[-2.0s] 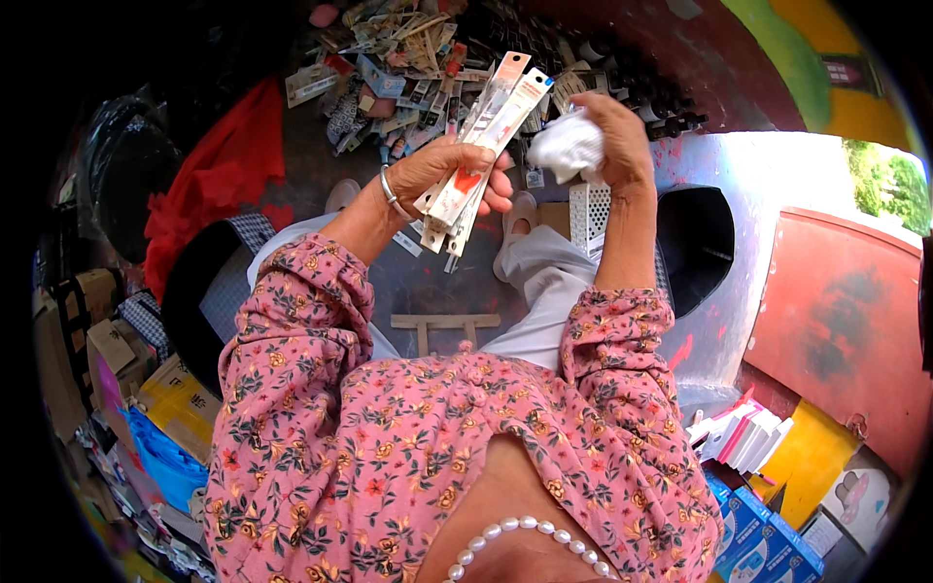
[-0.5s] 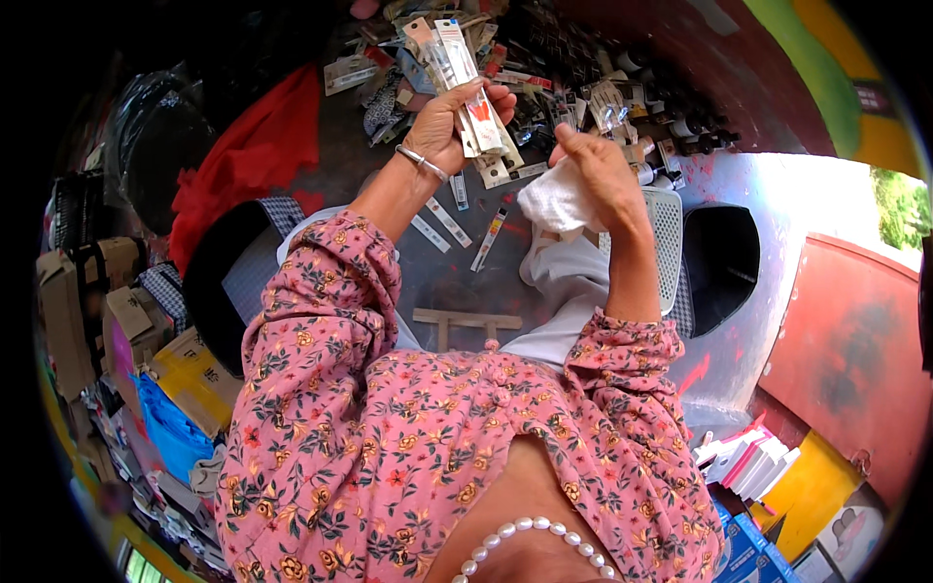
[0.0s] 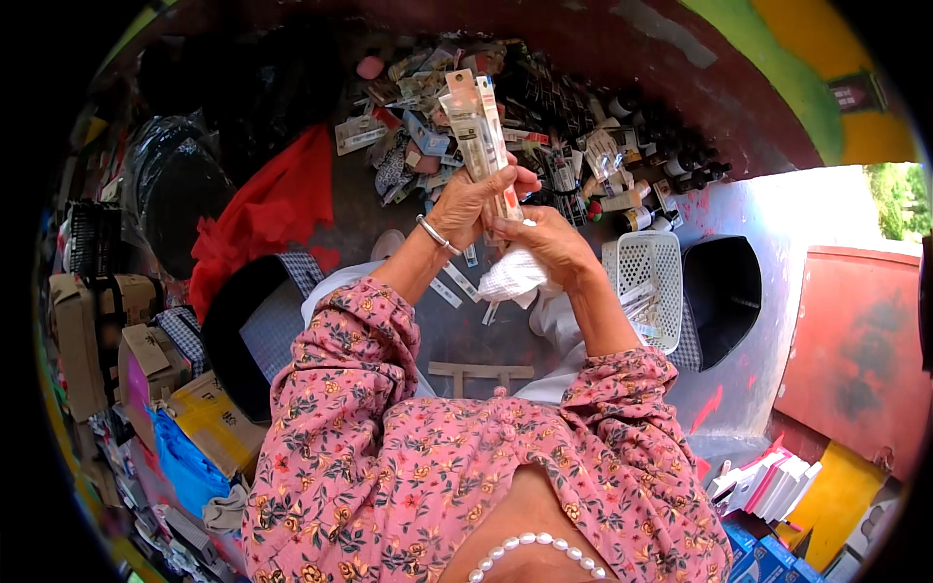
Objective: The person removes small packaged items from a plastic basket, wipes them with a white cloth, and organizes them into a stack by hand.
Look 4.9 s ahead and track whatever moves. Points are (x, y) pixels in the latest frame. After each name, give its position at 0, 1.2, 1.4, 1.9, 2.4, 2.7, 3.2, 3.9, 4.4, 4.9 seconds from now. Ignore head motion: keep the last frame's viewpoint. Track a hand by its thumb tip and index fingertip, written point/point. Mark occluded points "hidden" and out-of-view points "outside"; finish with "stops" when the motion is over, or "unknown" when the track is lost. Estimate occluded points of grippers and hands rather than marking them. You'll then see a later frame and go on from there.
bunch of slim packaged cosmetic pencils: (484, 149) (527, 202) (507, 230) (488, 213) (468, 185) (456, 179) (462, 181) (474, 172) (470, 184) (471, 180)
white cloth: (513, 275) (566, 217) (562, 223) (517, 197) (557, 208) (516, 231) (516, 275) (519, 262) (536, 265) (535, 244)
left hand: (508, 166)/(515, 158) (523, 229)/(530, 199) (535, 243)/(536, 228) (503, 177)/(508, 175) (474, 156)/(475, 158) (458, 144)/(459, 145) (459, 143)/(479, 127) (470, 142)/(493, 142) (463, 146)/(489, 135) (474, 151)/(489, 137)
right hand: (496, 221)/(497, 232) (563, 178)/(557, 174) (553, 185)/(549, 180) (536, 176)/(544, 168) (557, 190)/(562, 190) (520, 222)/(523, 214) (502, 209)/(488, 241) (503, 232)/(521, 235) (520, 207)/(517, 230) (526, 214)/(532, 211)

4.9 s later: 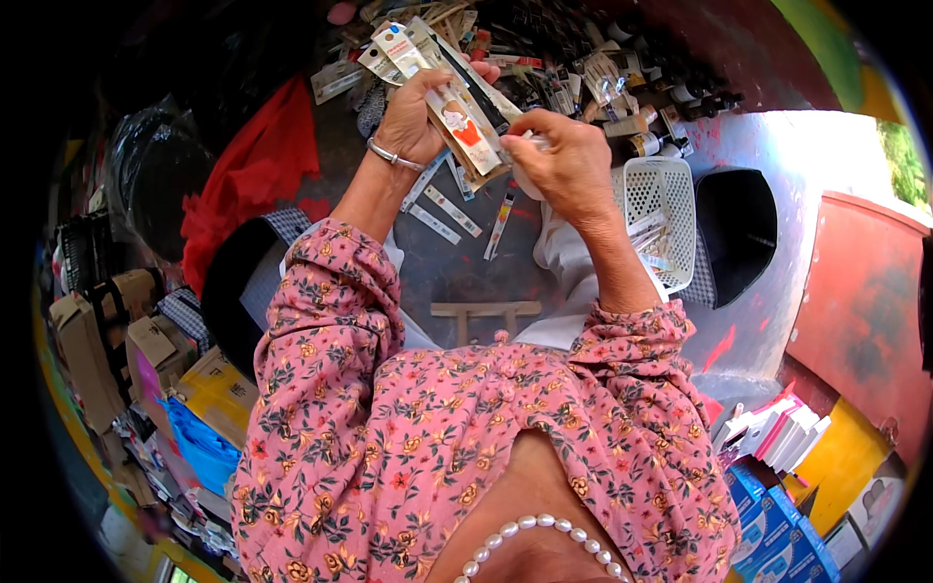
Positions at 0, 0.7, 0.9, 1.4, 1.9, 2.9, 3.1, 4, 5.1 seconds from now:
bunch of slim packaged cosmetic pencils: (449, 105) (454, 112) (454, 114) (448, 109) (442, 105) (471, 118) (470, 127) (439, 107) (464, 126)
white cloth: (528, 169) (520, 181) (518, 185) (547, 173) (572, 181) (534, 180) (524, 188) (556, 268) (551, 179)
slim clear plastic pencil packet: hidden hidden hidden hidden hidden (511, 111) (510, 120) (473, 103) (532, 127)
left hand: (449, 73)/(467, 57) (454, 88)/(479, 67) (455, 87)/(482, 68) (437, 80)/(466, 62) (420, 85)/(463, 49) (480, 90)/(499, 81) (496, 112)/(506, 102) (458, 81)/(460, 77) (491, 106)/(501, 105)
right hand: (514, 136)/(522, 133) (497, 153)/(503, 146) (509, 142)/(508, 140) (551, 130)/(547, 129) (570, 136)/(572, 138) (523, 135)/(525, 132) (516, 141)/(517, 137) (517, 233)/(522, 225) (527, 131)/(523, 138)

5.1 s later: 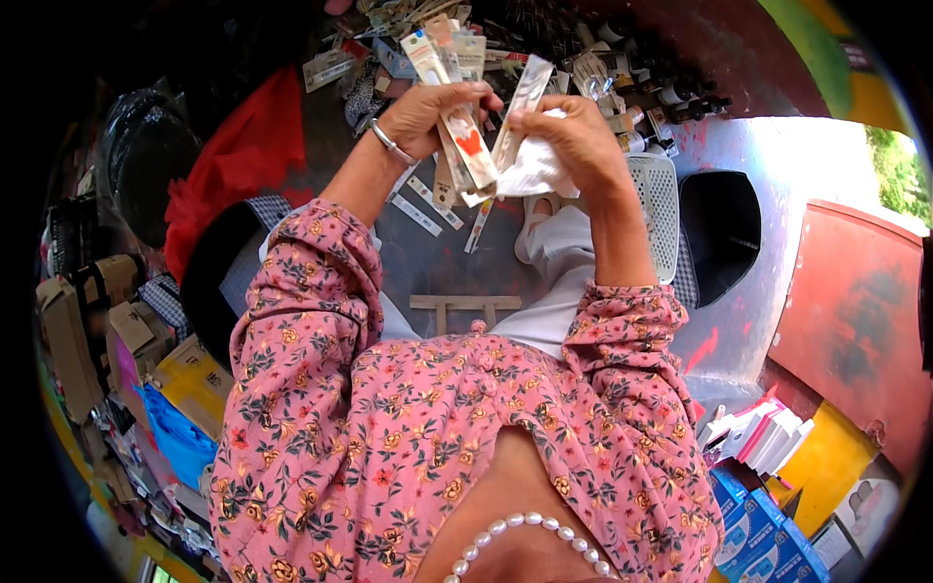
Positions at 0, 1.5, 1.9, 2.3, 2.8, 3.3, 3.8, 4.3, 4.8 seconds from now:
bunch of slim packaged cosmetic pencils: (452, 111) (438, 103) (448, 106) (430, 99) (469, 136) (424, 123) (440, 113) (457, 115) (446, 108)
white cloth: (536, 165) (530, 167) (509, 172) (546, 227) (511, 107) (566, 130) (511, 157) (521, 87) (545, 139)
slim clear plastic pencil packet: (520, 112) (474, 116) (478, 115) (468, 107) (503, 155) (455, 128) (493, 113) (483, 138) (486, 119)
left hand: (480, 91)/(491, 92) (458, 75)/(472, 73) (476, 83)/(482, 78) (454, 71)/(461, 68) (475, 72)/(493, 75) (428, 71)/(452, 66) (468, 93)/(480, 89) (484, 112)/(491, 101) (479, 111)/(488, 98)
right hand: (515, 116)/(511, 124) (523, 121)/(522, 121) (491, 130)/(494, 128) (518, 192)/(526, 190) (539, 79)/(540, 78) (556, 107)/(549, 110) (491, 133)/(490, 140) (514, 79)/(527, 74) (545, 84)/(536, 107)

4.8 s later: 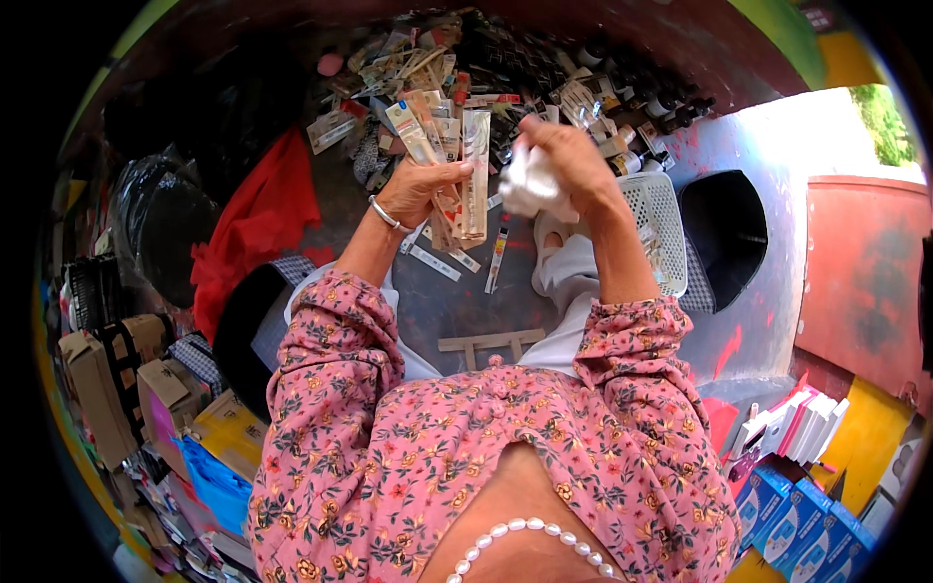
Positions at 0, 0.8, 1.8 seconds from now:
bunch of slim packaged cosmetic pencils: (437, 168) (445, 170) (408, 159)
white cloth: (532, 182) (517, 215) (498, 205)
slim clear plastic pencil packet: (475, 172) (492, 149) (441, 144)
left hand: (466, 167)/(475, 151) (472, 152)/(474, 147) (412, 120)/(430, 118)
right hand: (523, 130)/(519, 152) (495, 180)/(506, 174) (482, 182)/(491, 173)

